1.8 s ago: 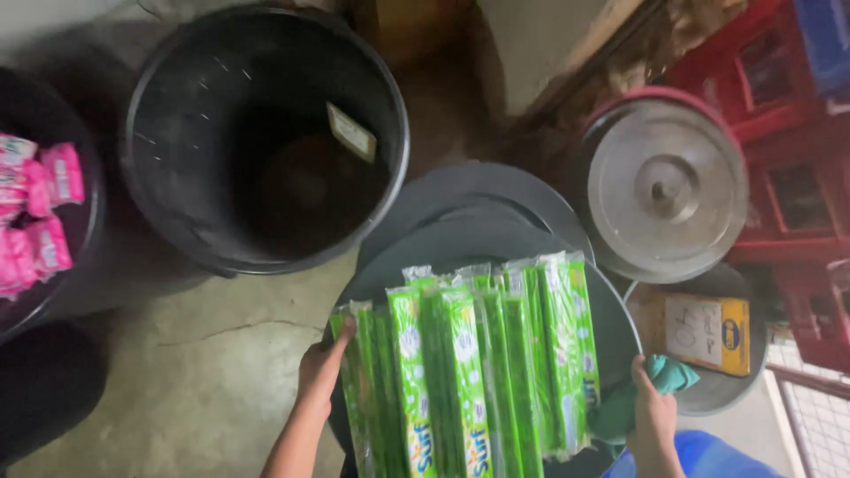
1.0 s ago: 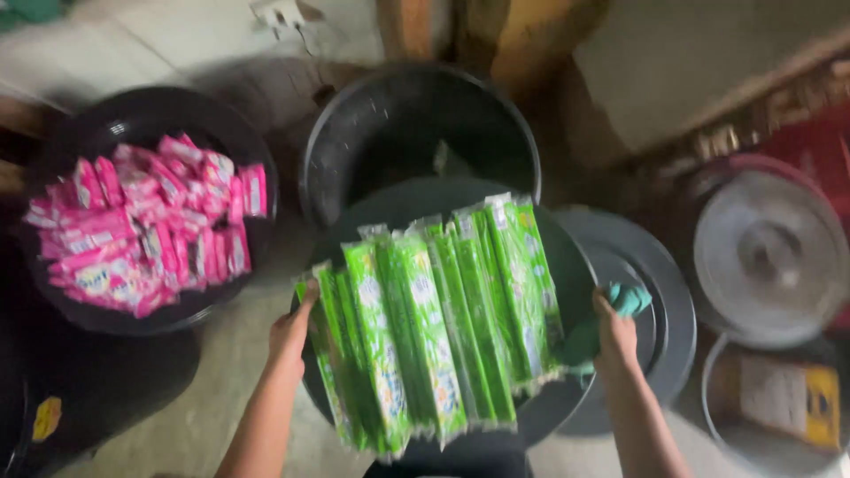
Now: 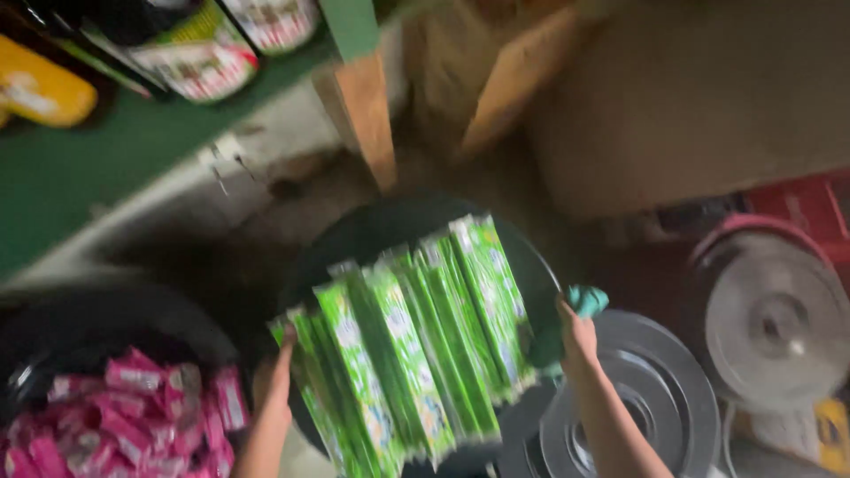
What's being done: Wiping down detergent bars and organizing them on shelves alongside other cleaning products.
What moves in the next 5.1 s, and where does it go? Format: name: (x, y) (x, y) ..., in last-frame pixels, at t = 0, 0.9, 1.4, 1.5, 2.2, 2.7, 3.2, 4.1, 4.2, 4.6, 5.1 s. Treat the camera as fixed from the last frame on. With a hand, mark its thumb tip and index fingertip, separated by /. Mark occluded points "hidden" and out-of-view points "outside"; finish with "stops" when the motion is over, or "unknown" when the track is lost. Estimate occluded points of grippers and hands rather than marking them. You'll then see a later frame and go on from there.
round black lid with pile of green bars: (422, 332) (413, 334) (412, 310) stops
teal cleaning cloth: (574, 313) (563, 316) (575, 349) (557, 373) outside outside outside (456, 365) (423, 351) outside outside
long green Surf detergent bar: (359, 378) (359, 378) (359, 378) (359, 378) (359, 378) (359, 378) (383, 312) (341, 373) (297, 406) (152, 448) (33, 473)
left hand: (288, 331)/(292, 356) (257, 337)/(273, 338) (268, 361)/(257, 347) (300, 371)/(282, 362) (302, 434)/(306, 415) outside/(314, 476) (367, 402)/(362, 382) (317, 456)/(315, 394) outside/(264, 440) outside/(85, 469) outside
right hand: (563, 296)/(564, 301) (551, 305)/(561, 327) (566, 351)/(572, 347) (550, 376)/(552, 366) outside outside outside (451, 365)/(457, 363) (425, 352)/(417, 344) (8, 455)/(16, 435) outside

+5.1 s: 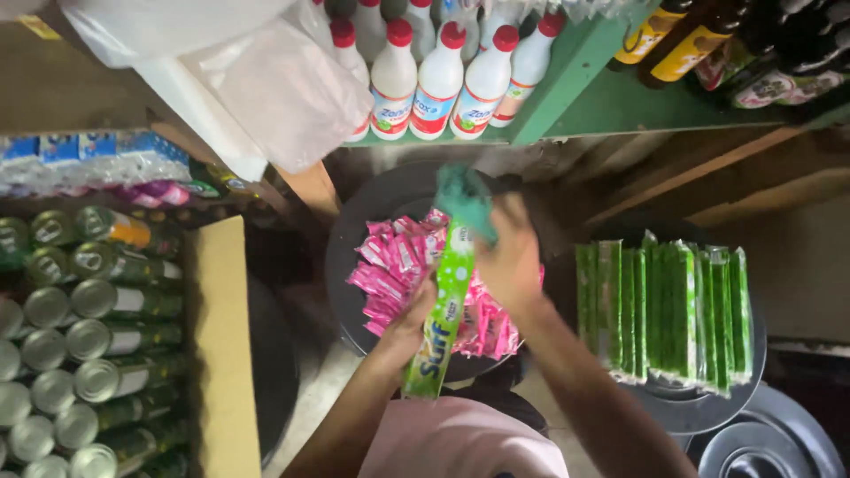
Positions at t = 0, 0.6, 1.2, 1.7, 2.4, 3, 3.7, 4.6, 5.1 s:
teal cleaning cloth: (465, 199) (466, 179) (506, 208) (507, 211) (447, 167) (499, 147) (524, 181) (545, 286) (518, 336)
long green Surf detergent bar: (448, 300) (454, 276) (511, 265) (526, 277) (470, 265) (511, 256) (499, 278) (462, 246) (449, 180)
left hand: (429, 284)/(442, 260) (436, 256)/(448, 234) (482, 251)/(486, 235) (477, 253)/(502, 267) (436, 230)/(458, 245) (483, 221)/(480, 202) (481, 241)/(487, 222) (436, 219)/(447, 177) (413, 143)/(419, 98)
right hand: (473, 244)/(469, 225) (472, 216)/(465, 201) (513, 241)/(510, 218) (526, 247)/(518, 223) (473, 202)/(464, 177) (505, 189)/(509, 154) (524, 221)/(531, 190) (533, 290)/(526, 273) (458, 364)/(483, 262)

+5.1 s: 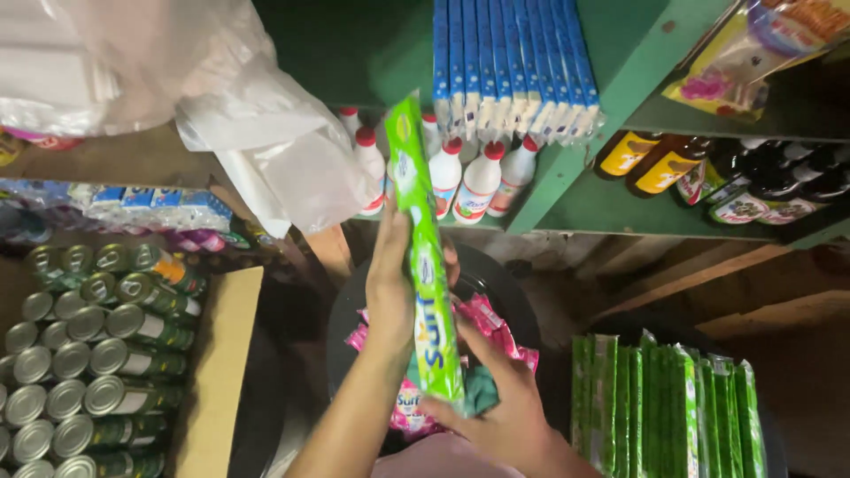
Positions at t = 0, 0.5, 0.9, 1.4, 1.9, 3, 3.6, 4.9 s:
teal cleaning cloth: (478, 390) (401, 246) (434, 180) (459, 281) (587, 453) outside outside (672, 361)
long green Surf detergent bar: (424, 252) (415, 132) (423, 91) (412, 61) (416, 100) stops
long green Surf detergent bar: hidden hidden hidden hidden hidden (577, 396) (583, 400) (598, 403)
left hand: (401, 220)/(412, 183) (401, 85)/(411, 125) (415, 41)/(417, 74) (397, 3)/(403, 34) (485, 239)/(510, 230) (579, 441)/(571, 395) (597, 433)/(568, 394) (595, 408)/(586, 388)
right hand: (424, 411)/(453, 322) (378, 248)/(404, 185) (390, 178)/(437, 152) (443, 294)/(463, 268) (609, 424)/(596, 433) outside outside (655, 386)/(679, 363)

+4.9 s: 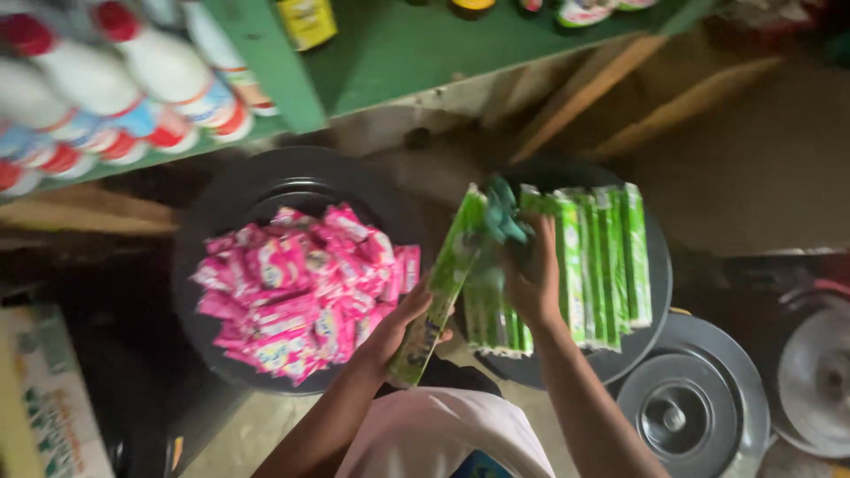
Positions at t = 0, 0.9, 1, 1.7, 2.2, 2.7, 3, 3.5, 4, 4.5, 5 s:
teal cleaning cloth: (502, 219) (181, 270) (183, 171) (165, 254) (181, 151) (181, 124) (176, 293) (328, 244) (267, 327) (130, 354) outside
long green Surf detergent bar: (441, 285) (181, 252) (165, 274) (25, 242) (108, 284) (132, 278) (110, 249) outside (0, 254) outside outside
left hand: (428, 294)/(436, 271) (224, 261)/(270, 255) (209, 267)/(257, 252) (140, 243)/(179, 198) (181, 237)/(235, 256) (196, 246)/(250, 246) (167, 241)/(203, 222) (120, 256)/(99, 207) (115, 228)/(106, 199) outside outside
right hand: (489, 251)/(508, 219) (221, 310)/(183, 271) (212, 227)/(188, 187) (189, 310)/(164, 272) (186, 191)/(187, 156) (176, 155)/(177, 124) (178, 321)/(183, 279) (332, 242)/(330, 227) (220, 332)/(243, 317) (114, 335)/(111, 332) outside

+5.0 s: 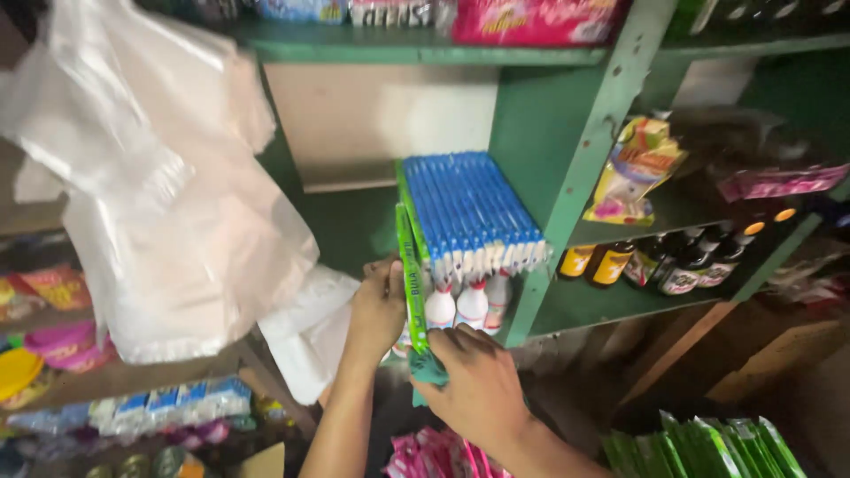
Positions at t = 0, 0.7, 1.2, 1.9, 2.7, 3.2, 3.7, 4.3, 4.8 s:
teal cleaning cloth: (426, 370) (418, 278) (586, 467) outside outside outside outside (500, 445) (500, 333)
long green Surf detergent bar: (412, 279) (395, 203) (425, 247) stops
long green Surf detergent bar: hidden hidden hidden outside (616, 467) (608, 475) (605, 428) (500, 391) (515, 412)
left hand: (399, 268)/(404, 268) (431, 199)/(398, 201) (488, 343)/(481, 305) outside (627, 477)/(610, 466) (603, 462)/(595, 467) (590, 426)/(611, 452) (483, 405)/(499, 405) (506, 418)/(494, 399)
right hand: (423, 370)/(435, 349) (424, 293)/(432, 282) (596, 424)/(577, 452) outside outside outside outside (530, 470)/(517, 443) (518, 369)/(512, 344)

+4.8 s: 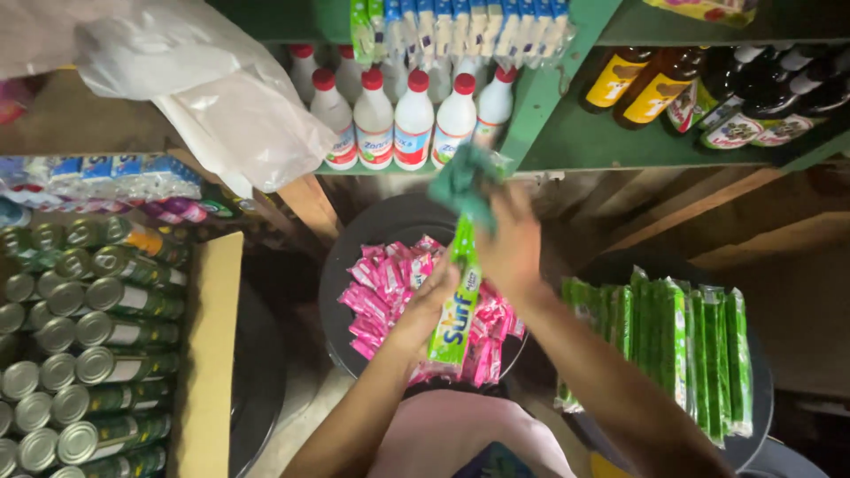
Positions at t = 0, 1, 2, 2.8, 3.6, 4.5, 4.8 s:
teal cleaning cloth: (465, 183) (424, 320) (474, 215) (529, 302) (454, 306) (311, 82) (308, 72)
long green Surf detergent bar: (464, 272) (471, 253) (486, 294) (448, 235) (373, 178) outside outside
left hand: (449, 276)/(447, 256) (444, 247)/(472, 241) (462, 267)/(471, 246) (458, 255)/(431, 198) (371, 171)/(332, 129) outside outside
right hand: (477, 228)/(476, 199) (449, 342)/(438, 299) (482, 253)/(496, 224) (543, 309)/(539, 296) (427, 313)/(425, 269) (285, 90)/(318, 50) (284, 79)/(319, 44)

